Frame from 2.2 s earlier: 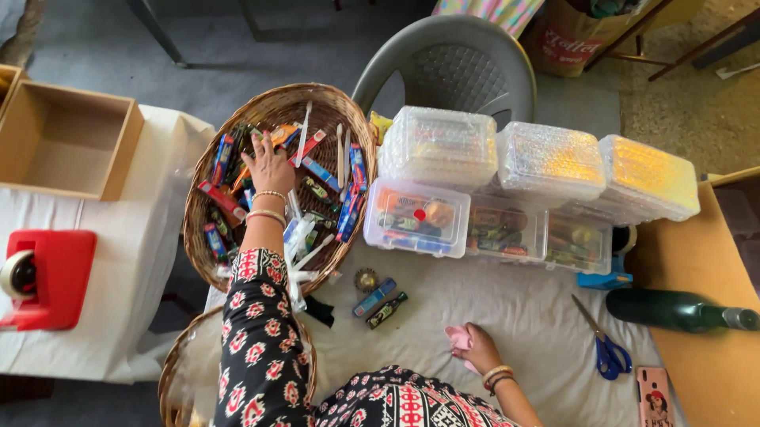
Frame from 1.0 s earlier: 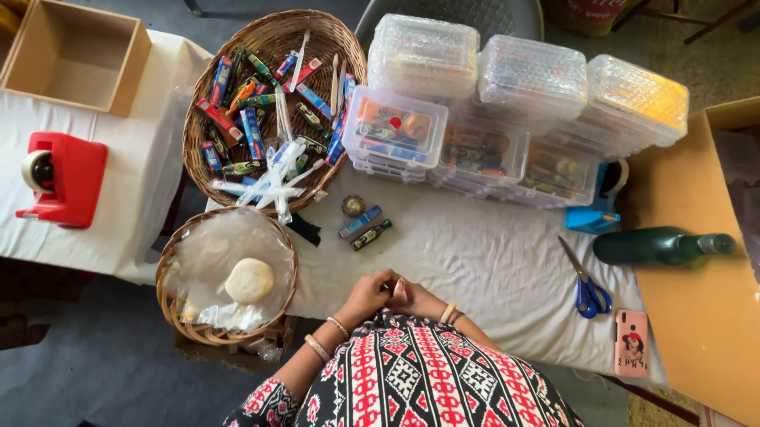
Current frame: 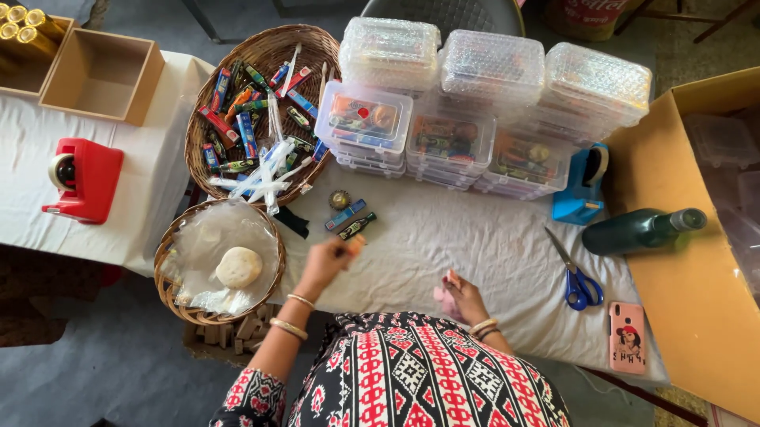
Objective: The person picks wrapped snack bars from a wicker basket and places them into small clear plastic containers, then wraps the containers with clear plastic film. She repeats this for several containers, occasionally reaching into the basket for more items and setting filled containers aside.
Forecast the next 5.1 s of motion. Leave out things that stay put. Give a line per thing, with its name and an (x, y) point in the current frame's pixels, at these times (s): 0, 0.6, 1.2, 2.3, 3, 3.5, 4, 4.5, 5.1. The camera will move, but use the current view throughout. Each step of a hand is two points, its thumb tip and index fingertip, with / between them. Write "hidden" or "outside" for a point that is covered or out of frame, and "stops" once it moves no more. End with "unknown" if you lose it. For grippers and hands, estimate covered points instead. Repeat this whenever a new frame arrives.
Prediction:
small orange packet: (354, 246) (317, 206) stops
pink cloth: (449, 298) (495, 290) (518, 276) (531, 273) stops
small clear plastic bag: hidden hidden hidden (203, 252) (167, 270) (286, 228) (356, 253) (363, 270) (367, 261)
left hand: (350, 256)/(348, 253) (327, 258)/(329, 241) (274, 292)/(277, 283) (195, 272)/(187, 267) (131, 285)/(119, 275) (268, 254)/(253, 238) (335, 248)/(333, 251) (332, 254)/(334, 265) (338, 259)/(338, 262)
right hand: (444, 282)/(443, 279) (496, 292)/(506, 275) (524, 258)/(546, 246) (241, 286)/(208, 254) (241, 271)/(223, 244) (311, 233)/(311, 221) (380, 260)/(379, 249) (388, 257)/(390, 253) (391, 247)/(395, 248)

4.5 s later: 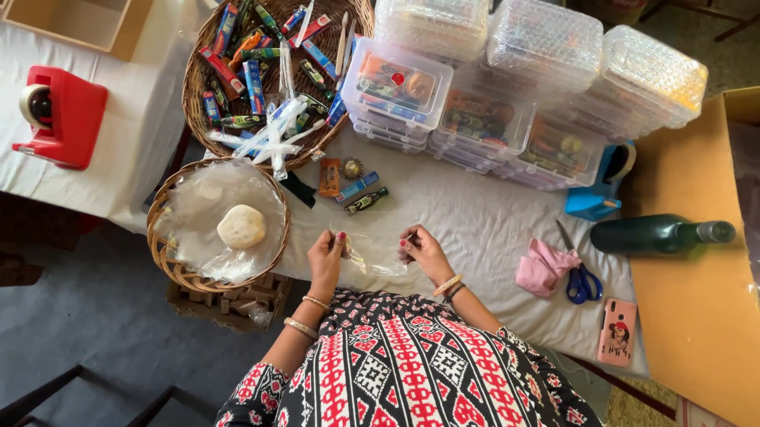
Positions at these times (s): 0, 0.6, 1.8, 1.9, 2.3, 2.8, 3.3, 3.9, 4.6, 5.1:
black and green tube: (366, 200) (366, 200) (366, 200) (366, 200) (366, 200) (366, 200) (366, 200) (378, 209) (413, 228) (380, 246)
small clear plastic bag: (374, 253) (373, 244) (371, 242) (370, 240) (375, 239) (364, 248) (363, 242) (381, 234) (381, 234) (376, 239)
left hand: (344, 234)/(344, 246) (348, 239)/(347, 242) (345, 234)/(347, 234) (345, 235)/(341, 226) (349, 235)/(348, 237) (349, 237)/(351, 240) (363, 271)/(369, 224) (353, 270)/(350, 222) (379, 257)/(394, 212) (349, 253)/(348, 226)
right hand: (403, 242)/(403, 238) (406, 232)/(408, 233) (400, 238)/(408, 231) (400, 238)/(409, 231) (405, 236)/(413, 236) (398, 240)/(388, 238) (391, 230)/(374, 239) (397, 214)/(392, 202) (430, 238)/(427, 223) (405, 249)/(398, 240)

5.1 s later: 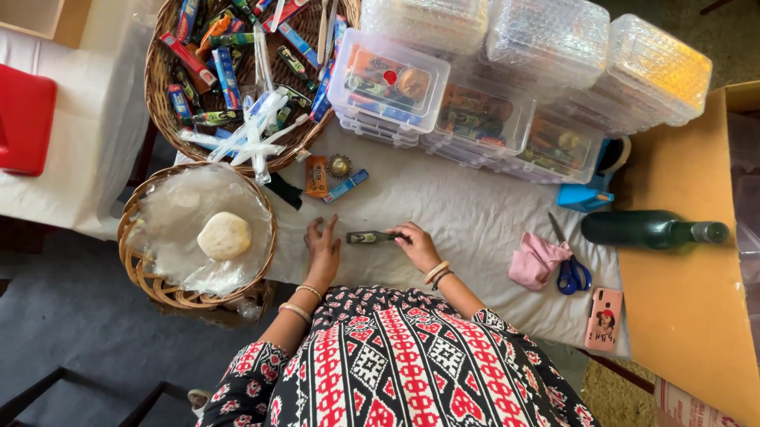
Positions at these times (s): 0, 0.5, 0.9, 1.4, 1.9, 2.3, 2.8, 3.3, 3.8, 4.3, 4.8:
small blue and red box: (346, 185) (346, 185) (346, 185) (348, 184) (421, 192) (419, 227) (408, 226) (383, 226) (365, 229) stops
left hand: (338, 243)/(336, 216) (343, 234)/(342, 213) (342, 230)/(340, 209) (339, 234)/(339, 211) (338, 231)/(337, 207) (336, 231)/(336, 205) (337, 230)/(336, 206) (336, 231)/(336, 207) (335, 232)/(335, 207) (332, 205)/(329, 189) (332, 189)/(317, 175)
right hand: (396, 240)/(389, 230) (377, 252)/(368, 235) (383, 242)/(379, 233) (371, 181)/(360, 164) (438, 200)/(440, 192) (433, 233)/(430, 228) (429, 217)/(423, 222) (405, 218)/(401, 220) (395, 220)/(388, 219) (399, 221)/(396, 218) (431, 226)/(427, 220)

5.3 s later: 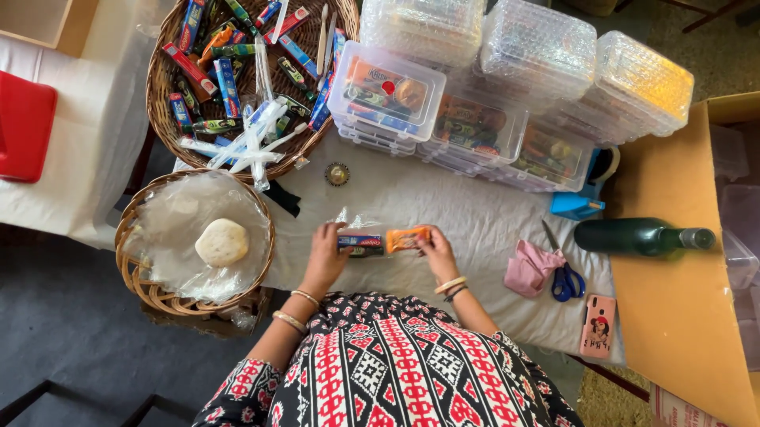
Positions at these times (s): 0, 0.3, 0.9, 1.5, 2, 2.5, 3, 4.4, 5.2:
small orange packet: (407, 240) (396, 226) (357, 221) (356, 208) stops
small round golden object: (337, 173) (337, 173) (337, 173) (343, 175) (403, 187) (388, 222) (370, 221) (377, 202) (377, 202)
small clear plastic bag: (362, 235) (358, 233) (362, 233) (361, 231) (360, 232) (361, 232) (361, 231) (368, 216) (360, 212)
left hand: (353, 251)/(347, 226) (342, 259)/(328, 223) (342, 260)/(328, 220) (342, 261)/(330, 219) (340, 262)/(331, 220) (338, 259)/(332, 219) (339, 260)/(331, 220) (353, 245)/(363, 216) (364, 256)/(382, 237)
right hand: (417, 236)/(415, 228) (410, 225)/(408, 218) (387, 221)/(382, 221) (349, 184)/(349, 162) (399, 199)/(405, 175) (385, 234)/(391, 212) (381, 222)/(384, 214) (397, 216)/(409, 205) (464, 289)/(469, 288)

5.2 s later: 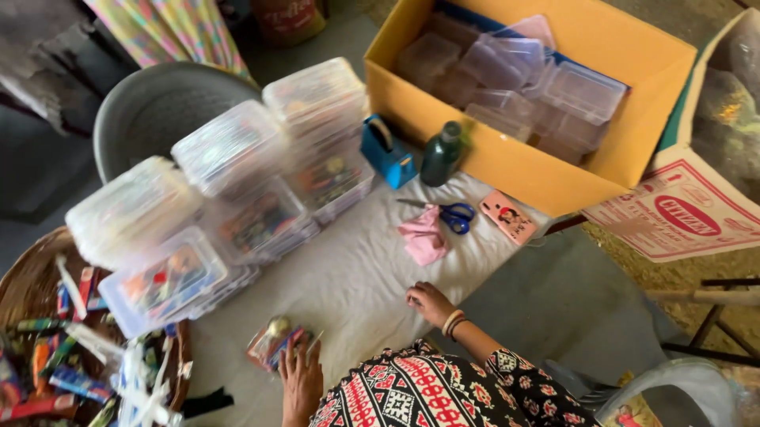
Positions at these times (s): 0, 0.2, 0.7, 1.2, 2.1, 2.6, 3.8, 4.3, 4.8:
pink cloth: (423, 235) (423, 235) (423, 235) (423, 235) (409, 247) (286, 302) (354, 317) (373, 267) (385, 264)
clear plastic container with hinged lid: (493, 65) (493, 65) (493, 65) (534, 48) (347, 304) (331, 329) (336, 342) (344, 337) (336, 340)
left hand: (320, 366)/(316, 339) (341, 354)/(345, 326) (352, 341)/(352, 324) (363, 318)/(359, 307) (326, 320)/(304, 295) (311, 333)/(294, 309) (339, 336)/(306, 312) (330, 342)/(312, 320) (345, 391)/(322, 348)
right hand: (408, 305)/(410, 300) (459, 232)/(458, 228) (518, 110)/(534, 82) (548, 75)/(571, 50) (406, 252)/(407, 245) (297, 328)/(277, 301) (354, 323)/(346, 310) (368, 285)/(364, 260) (349, 306)/(341, 304)

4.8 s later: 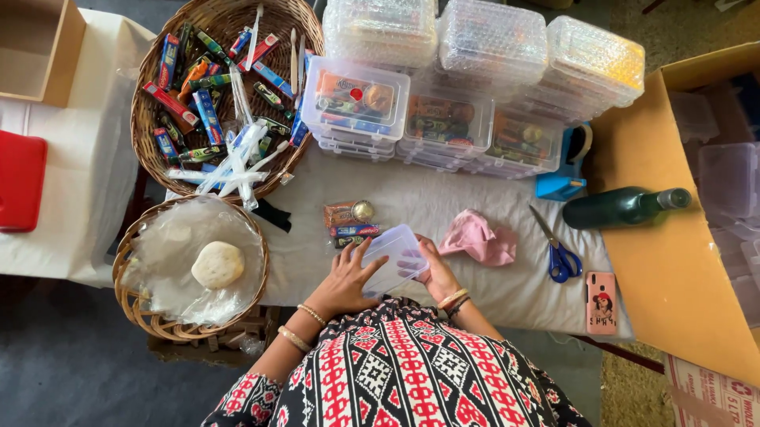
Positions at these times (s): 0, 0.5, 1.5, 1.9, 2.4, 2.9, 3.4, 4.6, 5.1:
small orange packet: (341, 213) (341, 213) (341, 213) (362, 202) (447, 223) (374, 222) stops
black and green tube: (348, 242) (348, 242) (348, 242) (371, 235) (453, 252) (386, 245) stops
small blue and red box: (353, 231) (353, 231) (353, 231) (370, 224) (455, 242) (385, 238) stops
small round golden object: (363, 210) (363, 210) (363, 210) (381, 211) (463, 235) (391, 225) (390, 219) (393, 222) (396, 223)
small clear plastic bag: (351, 224) (351, 224) (355, 225) (373, 217) (457, 237) (385, 232) stops
clear plastic container with hinged lid: (391, 260) (361, 263) (346, 280) (340, 279) (364, 232) (382, 225) (383, 220) (383, 220) (387, 230)
left hand: (377, 303)/(386, 256) (292, 255)/(311, 250) (303, 295)/(301, 290) (297, 278)/(293, 274) (341, 194)/(334, 193) (354, 200)/(343, 183) (376, 244)/(376, 214) (375, 243)/(368, 213) (366, 216)/(358, 192)
right hand: (423, 245)/(413, 237) (403, 257)/(397, 244) (374, 214)/(381, 195) (398, 212)/(402, 212) (485, 239)/(486, 238) (409, 221)/(413, 222) (411, 223)/(405, 210) (403, 238)/(403, 219) (419, 241)/(421, 229)

